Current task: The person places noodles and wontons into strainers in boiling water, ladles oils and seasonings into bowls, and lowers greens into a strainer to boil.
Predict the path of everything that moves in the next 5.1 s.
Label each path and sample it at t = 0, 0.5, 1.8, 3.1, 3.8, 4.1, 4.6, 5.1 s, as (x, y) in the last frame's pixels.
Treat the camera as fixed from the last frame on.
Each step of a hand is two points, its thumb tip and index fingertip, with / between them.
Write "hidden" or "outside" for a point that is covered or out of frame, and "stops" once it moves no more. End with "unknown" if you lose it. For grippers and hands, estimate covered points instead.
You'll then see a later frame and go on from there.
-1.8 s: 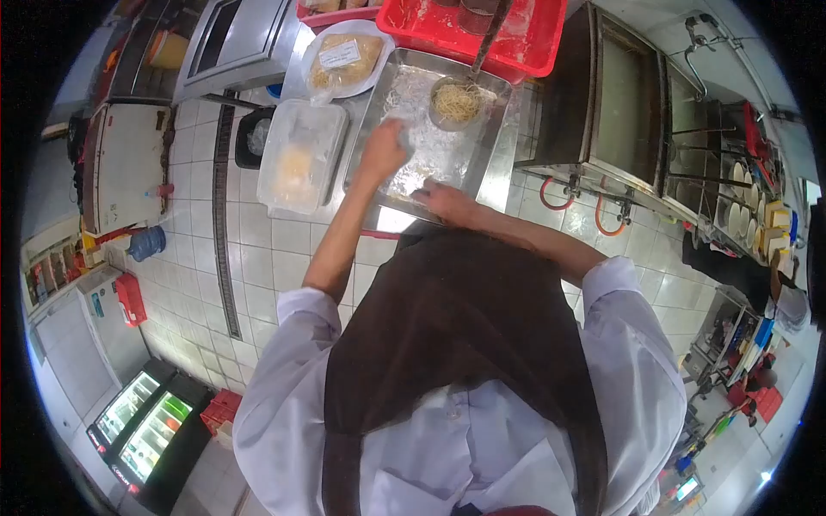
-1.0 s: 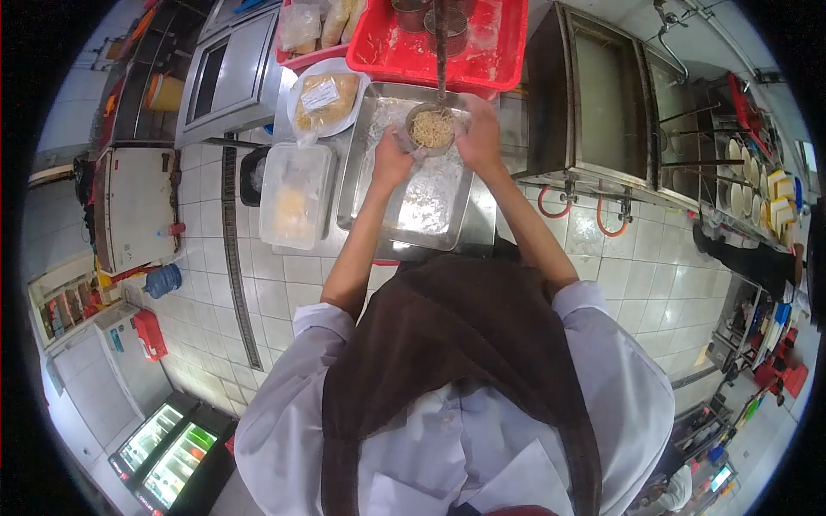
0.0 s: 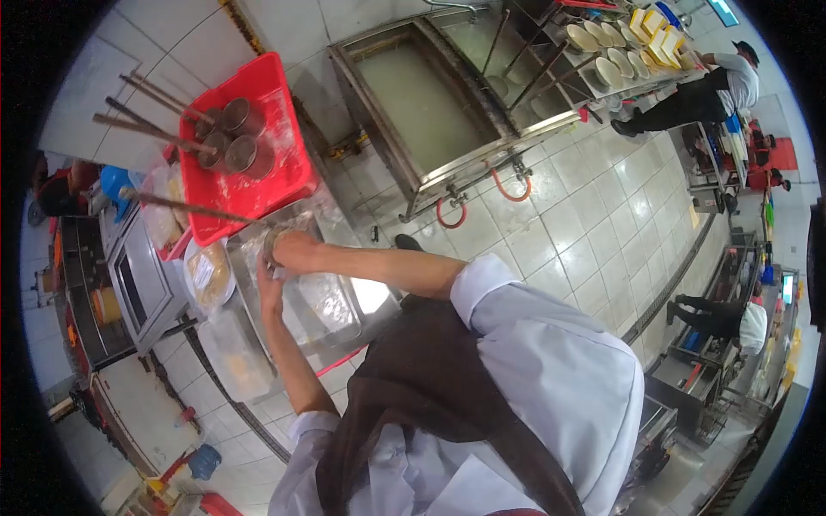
long-handled noodle strainer, dark handle: (277, 248) (282, 254) (472, 11) (484, 56) (484, 56) (484, 56) (484, 56) (502, 44)
long thin metal stirring utensil: hidden hidden (567, 85) (567, 85) (568, 85) (568, 87) (569, 88) (573, 67)
left hand: (291, 270)/(269, 243) (298, 272)/(293, 274) outside outside outside outside outside outside
right hand: (285, 264)/(278, 252) (304, 262)/(302, 259) (568, 161)/(568, 165) (605, 121)/(602, 123) (598, 102)/(594, 106) (596, 99)/(592, 105) (593, 98)/(591, 102) (586, 52)/(581, 56)

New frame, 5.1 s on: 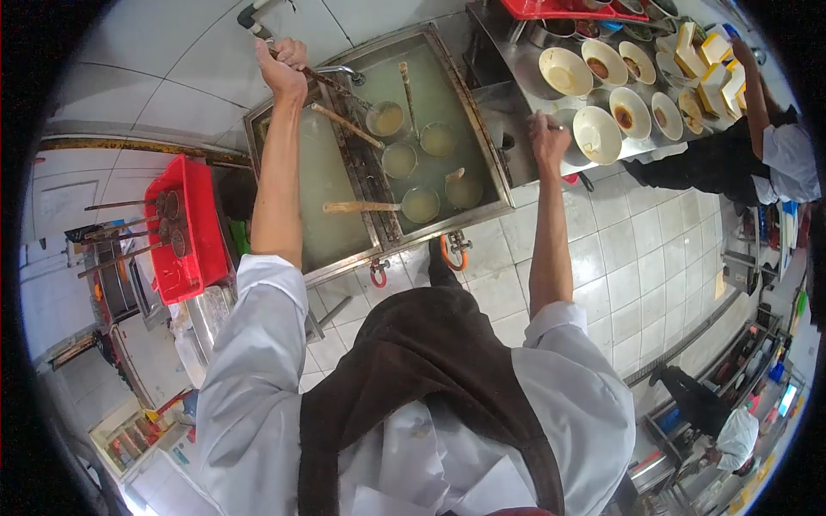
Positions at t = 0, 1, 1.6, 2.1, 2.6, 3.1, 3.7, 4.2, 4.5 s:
long-handled noodle strainer, dark handle: (385, 120) (377, 104) stops
wooden-handled noodle strainer: (439, 139) (439, 139) (436, 142) (433, 132) (427, 132) (418, 128) stops
long thin metal stirring utensil: (519, 132) (402, 93) (453, 138) (455, 133) (449, 133) (463, 115) (468, 139) (471, 121) (438, 134)
left hand: (259, 39)/(282, 60) (304, 39)/(319, 63) (381, 63)/(395, 85) (381, 71)/(405, 92) (378, 75)/(397, 98) (361, 78)/(384, 96) (303, 106)/(340, 117) (318, 87)/(350, 104) (337, 67)/(362, 85)
right hand: (535, 113)/(529, 118) (403, 85)/(411, 83) (460, 135)/(461, 138) (460, 135)/(462, 132) (450, 136)/(452, 134) (482, 111)/(480, 111) (507, 149)/(499, 153) (510, 126)/(505, 132) (454, 123)/(457, 123)

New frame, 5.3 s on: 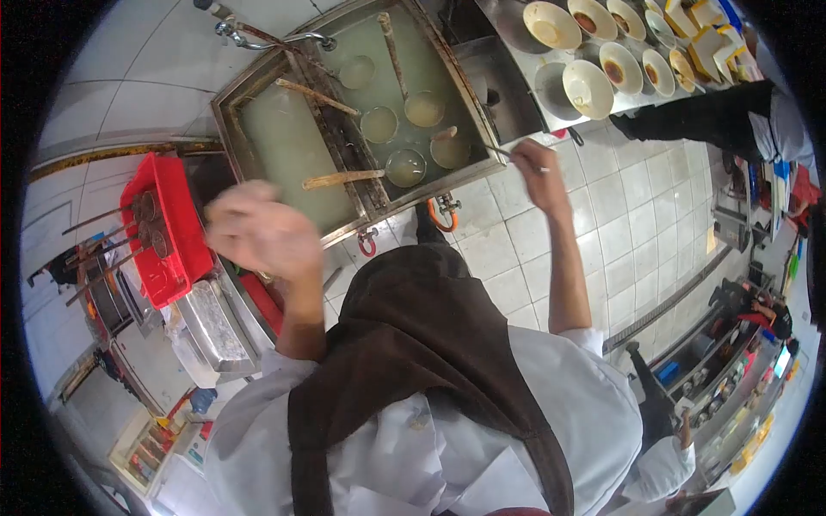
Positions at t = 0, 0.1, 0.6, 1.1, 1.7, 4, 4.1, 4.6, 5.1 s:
noodle strainer with pale wooden handle: (405, 168) (405, 168) (405, 168) (405, 168) (402, 171) (429, 149) hidden hidden hidden
long thin metal stirring utensil: (501, 152) (475, 167) (472, 172) (450, 207) (419, 203) hidden hidden hidden hidden
translucent plastic container lid: hidden hidden hidden hidden hidden (192, 367) (192, 367) (189, 385) (212, 357)
left hand: (291, 188)/(270, 165) (428, 173)/(412, 136) (436, 129)/(428, 149) (326, 184)/(331, 161) (318, 214)/(335, 211) (233, 376)/(233, 378) (214, 386)/(219, 389) (199, 396)/(200, 402) (218, 389)/(215, 389)
right hand: (515, 158)/(515, 156) (486, 167)/(487, 166) (472, 185)/(478, 186) (460, 209)/(462, 208) (426, 208)/(431, 205) (514, 194)/(516, 193) (456, 228)/(454, 225) (171, 371)/(170, 365) (194, 366)/(192, 367)

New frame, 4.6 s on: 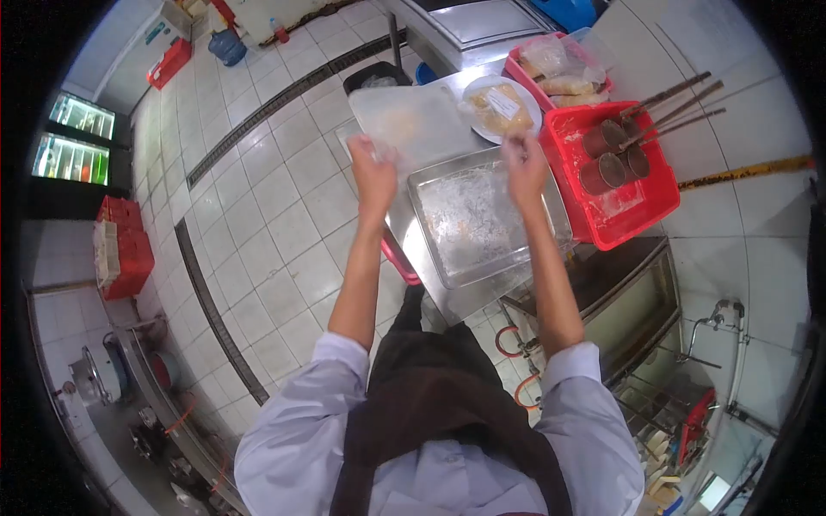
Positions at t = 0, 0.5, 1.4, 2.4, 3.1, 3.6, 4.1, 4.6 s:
translucent plastic container lid: (410, 128) (479, 221) (490, 209) stops
portion of yellow wontons: hidden hidden (392, 142) (481, 226) stops
left hand: (395, 153)/(372, 145) (435, 229)/(419, 209) (382, 140)/(383, 125) (407, 123)/(395, 113) (386, 127)/(383, 123) (400, 115)/(392, 115) (421, 103)/(409, 103) (426, 96)/(424, 95)
right hand: (506, 146)/(508, 142) (405, 121)/(399, 114) (489, 169)/(484, 159) (502, 156)/(503, 154) (402, 116)/(393, 112) (424, 105)/(414, 101) (452, 108)/(448, 104) (452, 100)/(451, 92)

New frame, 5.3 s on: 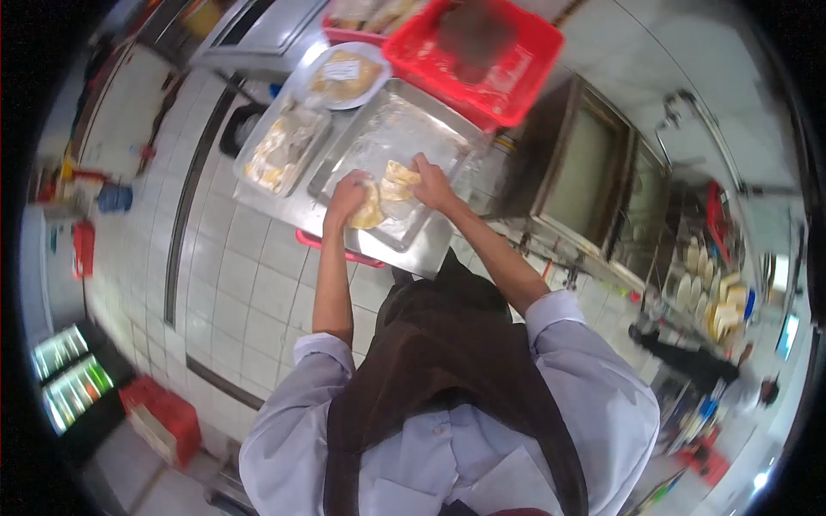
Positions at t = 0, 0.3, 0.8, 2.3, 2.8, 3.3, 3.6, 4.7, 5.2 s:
long-handled noodle strainer, dark handle: hidden hidden (634, 184) (634, 184) (634, 184) (634, 184) (634, 184) (662, 195) (666, 196)
long thin metal stirring utensil: hidden hidden hidden hidden (689, 286) (679, 280) (674, 277) (651, 268) (651, 268)
portion of yellow wontons: (401, 173) (443, 174) (607, 290) (636, 261) (636, 261) (636, 261) (636, 261) hidden hidden
portion of yellow wontons: (366, 209) (378, 201) (360, 194) (392, 184) (616, 279) (642, 235) stops
left hand: (360, 190)/(365, 176) (404, 188)/(394, 170) (392, 186)/(388, 169) (420, 178)/(417, 166) (629, 272)/(634, 261) (605, 243)/(605, 235) (595, 238)/(595, 231) (721, 159)/(712, 164) (709, 172)/(702, 178)
right hand: (409, 186)/(413, 168) (434, 177)/(442, 167) (608, 292)/(611, 288) (612, 274)/(609, 273) (632, 284)/(632, 276) (664, 253)/(667, 245) (673, 291)/(673, 289) (630, 334)/(626, 334) (639, 320)/(637, 318)

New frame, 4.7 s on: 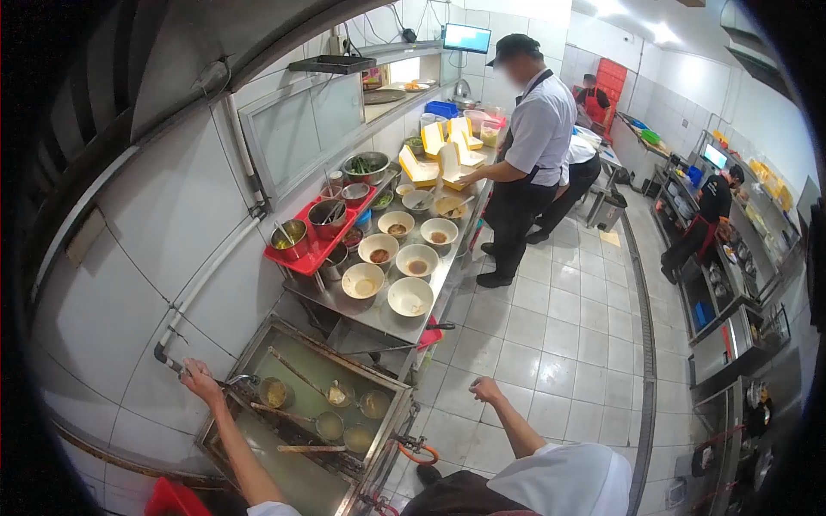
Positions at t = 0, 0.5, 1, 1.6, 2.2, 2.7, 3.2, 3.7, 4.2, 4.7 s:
long-handled noodle strainer, dark handle: (275, 392) (275, 390) (284, 393) (290, 399) stops
steel pot of yellow oil: (290, 239) (290, 239) (290, 239) (290, 239) (290, 239) (290, 239) (290, 239) (289, 242) (296, 225) (362, 256)
small metal ladle: (284, 233) (284, 233) (284, 233) (284, 233) (284, 233) (284, 233) (284, 233) (284, 233) (292, 218) (360, 246)
left hand: (183, 356)/(196, 371) (201, 391)/(215, 397) (223, 386)/(236, 399) (215, 369)/(225, 375) (245, 453)/(238, 453) (392, 315)/(385, 310) (297, 231)/(286, 246) (287, 251)/(286, 251) (293, 236)/(288, 237) (365, 270)/(350, 266)
right hand: (468, 389)/(471, 389) (450, 375)/(450, 374) (421, 340)/(424, 342) (432, 360)/(444, 354) (551, 358)/(551, 360) (484, 264)/(481, 265) (450, 259)/(450, 261) (442, 233)/(443, 236) (402, 213)/(402, 216) (356, 235)/(350, 232)

